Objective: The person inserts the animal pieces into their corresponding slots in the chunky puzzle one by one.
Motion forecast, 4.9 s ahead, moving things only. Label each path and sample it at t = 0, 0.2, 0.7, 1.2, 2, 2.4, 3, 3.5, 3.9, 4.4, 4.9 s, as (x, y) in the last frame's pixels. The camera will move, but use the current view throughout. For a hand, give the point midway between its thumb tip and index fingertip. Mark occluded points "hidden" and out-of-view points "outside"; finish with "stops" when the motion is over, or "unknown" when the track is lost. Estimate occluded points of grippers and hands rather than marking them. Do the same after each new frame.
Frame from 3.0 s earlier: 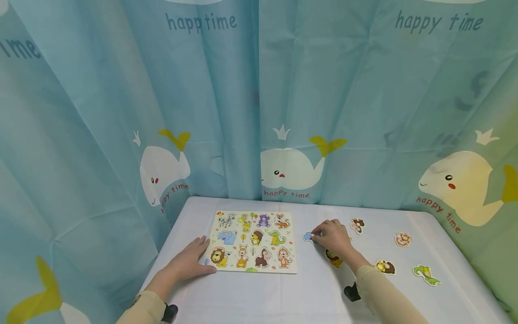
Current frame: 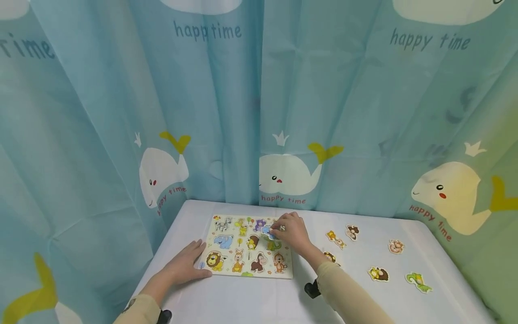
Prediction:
blue elephant puzzle piece: (269, 231) (262, 230) (250, 230) (236, 235) (224, 239) stops
right hand: (270, 232) (264, 232) (251, 231) (237, 236) (226, 239) stops

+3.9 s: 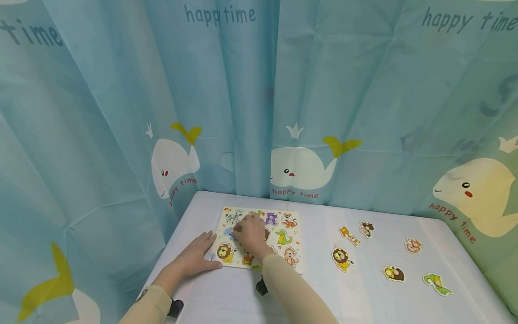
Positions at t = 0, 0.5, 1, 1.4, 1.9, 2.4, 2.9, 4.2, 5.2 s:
right hand: (232, 233) (232, 233) (234, 230) (245, 222) (260, 217) (285, 221) (332, 236) (397, 274) (397, 276)

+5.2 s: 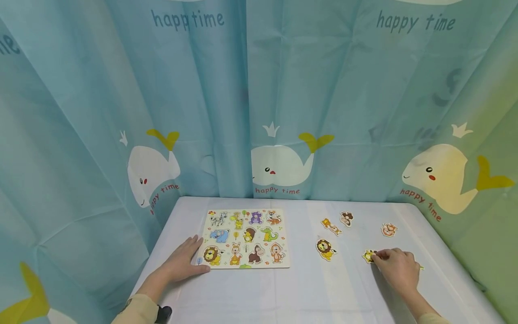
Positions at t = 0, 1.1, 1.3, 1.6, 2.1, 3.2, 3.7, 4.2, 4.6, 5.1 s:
brown and yellow hedgehog puzzle piece: (372, 257) (369, 255) (369, 256) (368, 256) (368, 255) (346, 240) (320, 231) (300, 227) (287, 225) (273, 227)
right hand: (376, 260) (371, 256) (371, 255) (371, 255) (371, 255) (350, 241) (322, 232) (302, 227) (287, 226) (274, 226)

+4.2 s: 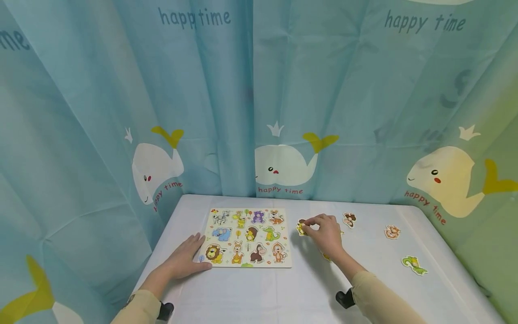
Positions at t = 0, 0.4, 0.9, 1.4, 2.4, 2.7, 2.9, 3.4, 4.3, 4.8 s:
brown and yellow hedgehog puzzle piece: (303, 228) (290, 225) (275, 226) (265, 229) (253, 233) stops
right hand: (304, 228) (290, 226) (276, 226) (265, 228) (254, 233) stops

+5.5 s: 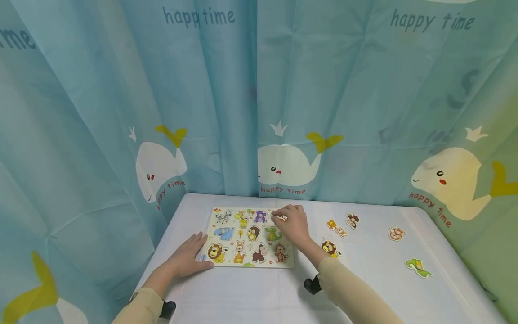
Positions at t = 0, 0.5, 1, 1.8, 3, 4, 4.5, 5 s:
green crocodile puzzle piece: (418, 267) (418, 267) (418, 267) (418, 267) (418, 267) (417, 266) (406, 259) (376, 250)
right hand: (272, 218) (292, 218) (326, 222) (397, 242) (421, 268) (422, 271) (411, 262) (381, 252)

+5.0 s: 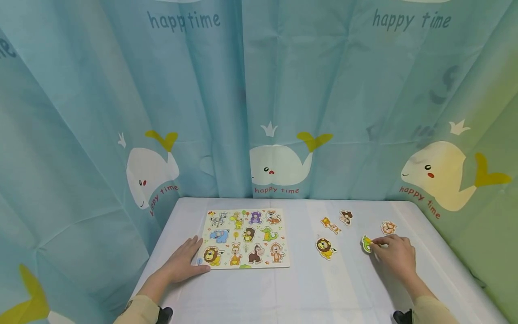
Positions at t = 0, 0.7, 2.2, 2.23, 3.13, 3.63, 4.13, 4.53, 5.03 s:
green crocodile puzzle piece: (369, 245) (364, 245) (362, 243) (361, 243) (361, 243) (361, 243) (360, 242) (352, 236) (337, 231)
right hand: (374, 247) (369, 247) (367, 246) (367, 246) (366, 247) (367, 246) (365, 243) (357, 239) (342, 233)

